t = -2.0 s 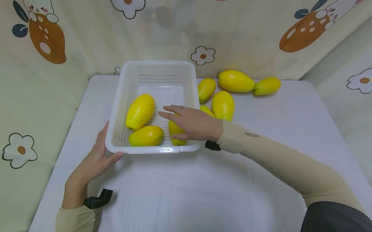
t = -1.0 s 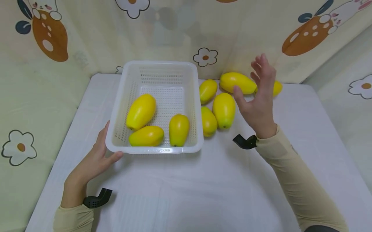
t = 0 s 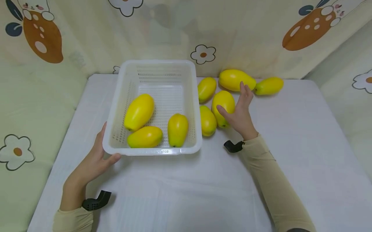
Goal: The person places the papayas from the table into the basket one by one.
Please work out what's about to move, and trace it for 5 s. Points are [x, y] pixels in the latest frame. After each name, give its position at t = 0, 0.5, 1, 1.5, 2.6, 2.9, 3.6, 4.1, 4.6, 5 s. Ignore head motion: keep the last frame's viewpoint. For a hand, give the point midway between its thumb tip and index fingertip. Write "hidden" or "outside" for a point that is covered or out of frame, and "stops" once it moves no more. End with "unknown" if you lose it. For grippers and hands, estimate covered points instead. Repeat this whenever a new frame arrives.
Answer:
large yellow papaya: [223, 108] [222, 107] [222, 107] [223, 107] [231, 105] [233, 104] [236, 102] [239, 98] [242, 95] [245, 94]
right hand: [234, 95] [228, 100] [226, 102] [228, 102] [237, 98] [239, 97] [243, 94] [247, 91] [251, 90] [255, 89]

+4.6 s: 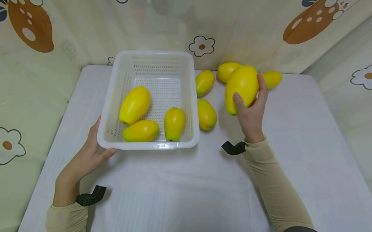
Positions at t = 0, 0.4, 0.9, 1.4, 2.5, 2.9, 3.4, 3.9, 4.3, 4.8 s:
large yellow papaya: [242, 90] [245, 88] [246, 88] [240, 89] [212, 105] [208, 108] [211, 110] [207, 110] [199, 116] [185, 126]
right hand: [251, 84] [255, 84] [255, 87] [250, 93] [221, 110] [217, 114] [218, 115] [215, 116] [204, 122] [191, 135]

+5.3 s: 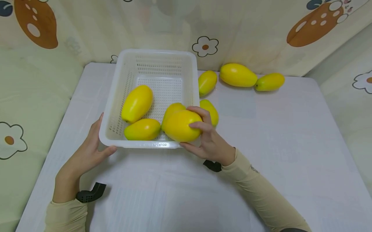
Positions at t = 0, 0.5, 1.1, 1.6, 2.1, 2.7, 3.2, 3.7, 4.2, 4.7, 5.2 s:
large yellow papaya: [183, 125] [180, 125] [172, 118] [171, 114] [170, 118] stops
small yellow papaya: [270, 82] [270, 82] [270, 82] [270, 82] [270, 82] [270, 82] [270, 82] [270, 82] [271, 83] [277, 83] [282, 89]
small yellow papaya: [173, 113] [168, 110] [162, 87] stops
right hand: [191, 135] [185, 133] [181, 137] [179, 138] [186, 135] [268, 91] [284, 76] [269, 84] [268, 84] [270, 84] [272, 89]

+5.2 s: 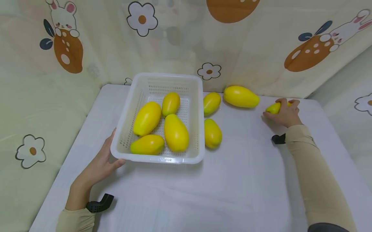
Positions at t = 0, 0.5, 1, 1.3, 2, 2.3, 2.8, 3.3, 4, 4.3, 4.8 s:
small yellow papaya: [278, 108] [277, 117] [275, 124] [274, 126] [268, 134] [266, 135] [262, 139] [258, 142] [254, 142] [244, 146] [223, 153]
right hand: [274, 107] [274, 116] [270, 123] [269, 125] [265, 134] [264, 134] [261, 138] [259, 139] [256, 140] [249, 142] [232, 148]

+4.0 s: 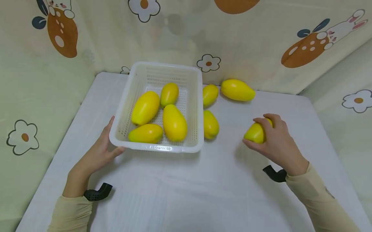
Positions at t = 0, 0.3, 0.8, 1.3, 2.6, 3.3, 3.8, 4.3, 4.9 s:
small yellow papaya: [258, 131] [252, 132] [237, 136] [220, 143] [190, 137] [185, 133] [183, 128] [182, 121] [183, 120]
right hand: [253, 132] [247, 134] [231, 139] [215, 147] [187, 140] [184, 133] [182, 130] [181, 124] [179, 121]

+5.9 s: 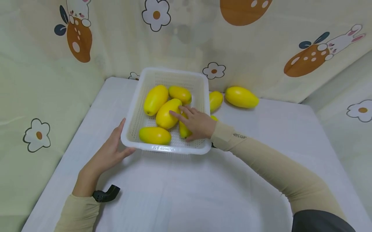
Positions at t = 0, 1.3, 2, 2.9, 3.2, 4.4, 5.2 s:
small yellow papaya: [214, 119] [214, 119] [212, 125] [211, 127] [212, 126] [215, 125] [224, 129]
right hand: [184, 126] [225, 131] [214, 127] [213, 130] [214, 128] [216, 127] [225, 130]

